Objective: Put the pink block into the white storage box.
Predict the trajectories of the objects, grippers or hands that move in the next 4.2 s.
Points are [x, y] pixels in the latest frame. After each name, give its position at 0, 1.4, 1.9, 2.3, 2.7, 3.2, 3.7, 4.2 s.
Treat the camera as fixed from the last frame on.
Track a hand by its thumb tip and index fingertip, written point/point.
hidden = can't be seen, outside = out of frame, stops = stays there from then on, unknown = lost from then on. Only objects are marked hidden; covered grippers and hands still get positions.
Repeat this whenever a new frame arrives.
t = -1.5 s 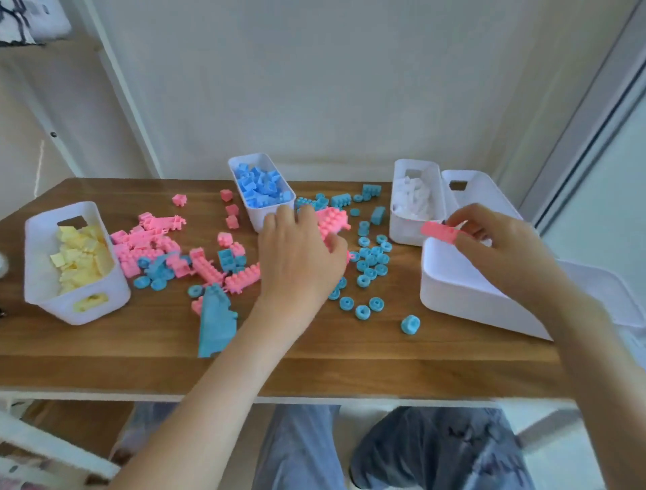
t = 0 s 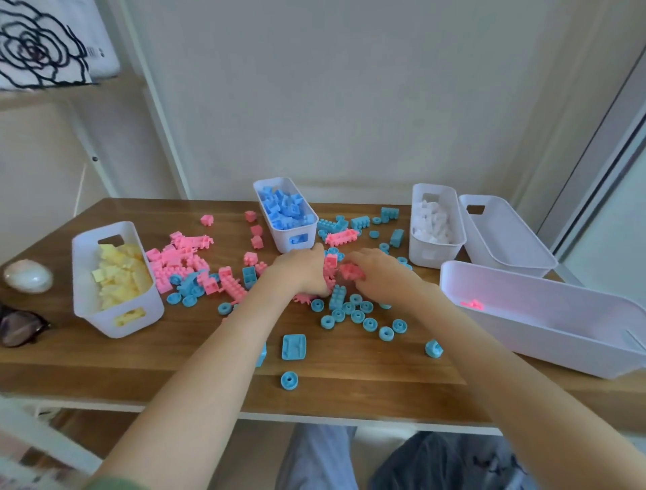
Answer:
handful of pink blocks: [330, 267] [498, 290] [474, 295] stops
handful of pink blocks: [351, 271] [561, 325] hidden hidden hidden hidden hidden hidden
large teal toy piece: [261, 355] [261, 355] [261, 355] [262, 340] [333, 314] [326, 309] stops
handful of pink blocks: [232, 286] [232, 286] [232, 286] [232, 286] [232, 286] [248, 285] [250, 279] [244, 270]
handful of pink blocks: [280, 289] [280, 289] [280, 289] [280, 289] [280, 289] [280, 289] [283, 278] [266, 294]
left hand: [327, 291]/[320, 266] [514, 296]/[501, 280] [359, 266]/[361, 230] [291, 324]/[271, 285] [339, 301]/[332, 271] [227, 287]/[249, 257] [255, 279]/[245, 275] [245, 279]/[234, 263]
right hand: [355, 272]/[342, 260] [542, 302]/[529, 283] [388, 313]/[373, 266] [295, 351]/[288, 302] [338, 328]/[326, 278] [306, 281]/[288, 254] [293, 271]/[285, 266] [276, 310]/[260, 282]

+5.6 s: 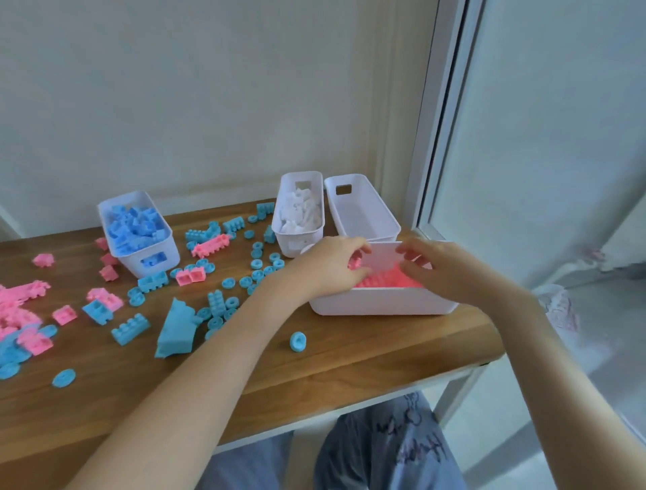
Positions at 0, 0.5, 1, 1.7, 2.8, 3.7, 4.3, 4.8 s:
small pink blocks: [105, 299] [105, 299] [110, 300] [118, 301] [178, 244] hidden hidden hidden
pink rectangular block: [191, 276] [188, 275] [184, 274] [187, 269] [228, 233] hidden hidden hidden
left hand: [373, 266]/[374, 242] [213, 240]/[227, 233] [105, 284]/[95, 267] [128, 293]/[123, 282] [198, 239]/[193, 233] [324, 249]/[327, 237] [31, 324]/[49, 300] outside
right hand: [398, 261]/[393, 249] [246, 271]/[228, 236] [178, 279]/[168, 262] [183, 265]/[179, 262] [227, 225]/[218, 228] [341, 243]/[328, 229] [211, 253]/[204, 229] [206, 255]/[212, 249]

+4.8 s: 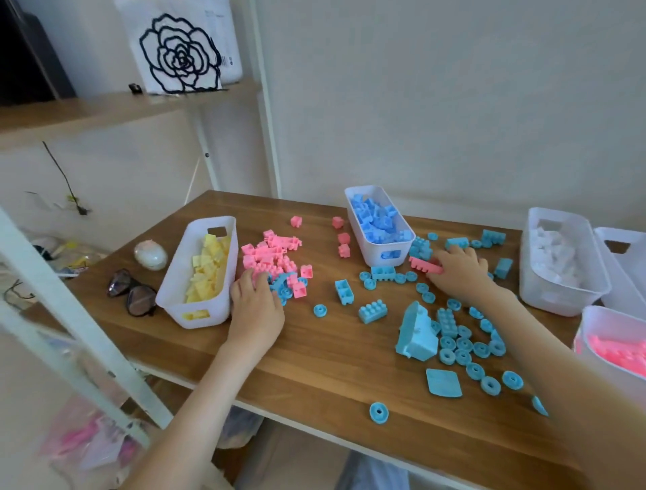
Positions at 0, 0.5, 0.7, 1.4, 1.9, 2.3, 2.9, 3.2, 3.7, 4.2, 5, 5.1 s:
long pink block: [426, 266] [416, 249] [411, 258] [298, 275] [318, 273] [340, 267] [583, 281] outside hidden hidden hidden hidden
small pink block: [299, 289] [299, 289] [299, 289] hidden hidden [308, 277] [496, 262] outside hidden hidden hidden hidden
left hand: [270, 288]/[262, 269] [267, 291]/[269, 269] [276, 288]/[272, 274] [287, 276]/[287, 260] [301, 281]/[293, 277] [312, 284]/[301, 269] [497, 267]/[477, 254] outside outside [370, 261]/[383, 250] [275, 273]/[267, 254] [271, 274]/[270, 252]
right hand: [431, 266]/[432, 261] [404, 242]/[415, 246] [398, 252]/[406, 255] [301, 285]/[291, 271] [323, 287]/[318, 272] [347, 278]/[343, 270] [560, 293]/[567, 280] outside outside [485, 299]/[450, 273] [303, 272]/[295, 259] [302, 270]/[296, 261]

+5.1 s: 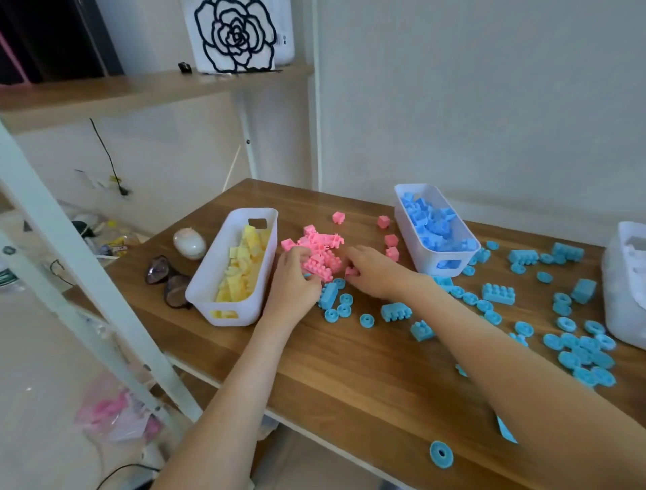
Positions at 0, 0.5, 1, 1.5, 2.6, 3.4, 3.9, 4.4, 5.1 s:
handful of pink blocks: [319, 266] [321, 266] [320, 273] [333, 284] outside hidden hidden hidden hidden
small pink block: [350, 271] [348, 271] [345, 271] [364, 282] hidden hidden hidden hidden hidden
cluster of pink blocks: hidden hidden hidden [314, 256] [314, 256] [314, 256] [314, 256] [316, 244] [336, 253]
small pink cube: hidden hidden hidden hidden [395, 242] [395, 242] [395, 242] [384, 249] [369, 258]
left hand: [313, 274]/[313, 250] [323, 270]/[313, 241] [329, 276]/[302, 246] [341, 278]/[331, 267] outside outside [317, 267]/[323, 250] [328, 254]/[304, 229] [352, 259]/[333, 230]
right hand: [347, 273]/[339, 263] [340, 272]/[317, 251] [344, 271]/[329, 254] [360, 282]/[349, 269] outside outside [468, 292]/[452, 271] [374, 236]/[378, 216] [370, 261]/[367, 259]

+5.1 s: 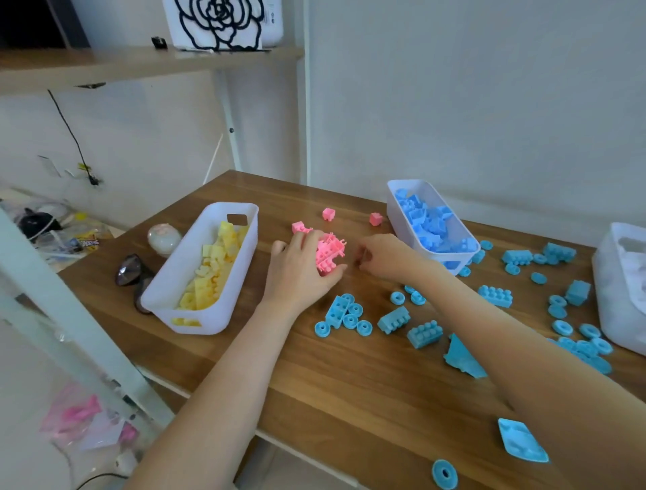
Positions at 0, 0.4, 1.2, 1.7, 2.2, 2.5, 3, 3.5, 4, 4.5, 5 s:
cluster of pink blocks: [327, 253] [329, 242] outside outside hidden hidden hidden hidden hidden hidden hidden
small pink cube: [361, 258] [394, 261] hidden hidden hidden hidden hidden hidden hidden hidden hidden
long pink block bunch: hidden hidden [317, 239] [317, 239] [317, 239] [317, 239] [317, 239] [317, 239] [317, 239] [313, 242] [365, 232]
left hand: [344, 259]/[323, 228] [351, 255]/[330, 221] outside outside outside outside [423, 273]/[429, 263] [306, 267]/[281, 240] [286, 242]/[279, 214] [313, 246]/[313, 232] [369, 243]/[366, 222]
right hand: [362, 261]/[359, 259] [394, 250]/[385, 251] outside outside outside outside [507, 303]/[495, 264] [370, 257]/[381, 241] [356, 253]/[355, 235] [320, 249]/[316, 231] [375, 236]/[372, 228]

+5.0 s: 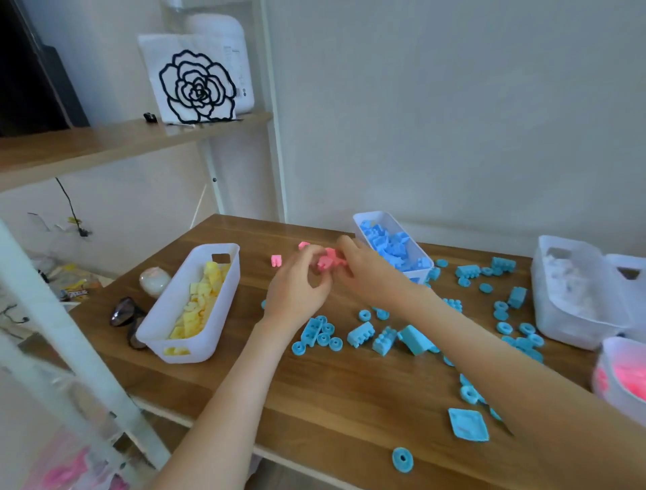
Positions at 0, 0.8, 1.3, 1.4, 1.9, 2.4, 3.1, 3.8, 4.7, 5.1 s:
long pink block bunch: [329, 260] outside outside outside outside outside hidden hidden hidden hidden
left hand: [334, 269]/[330, 251] outside outside outside outside outside [434, 293]/[437, 291] [298, 260]/[280, 240] [321, 267]/[322, 252] [375, 255]/[368, 261]
right hand: [338, 262]/[335, 256] outside outside outside outside outside [452, 302]/[435, 289] [335, 259]/[327, 240] [326, 268]/[320, 258] [379, 259]/[368, 252]

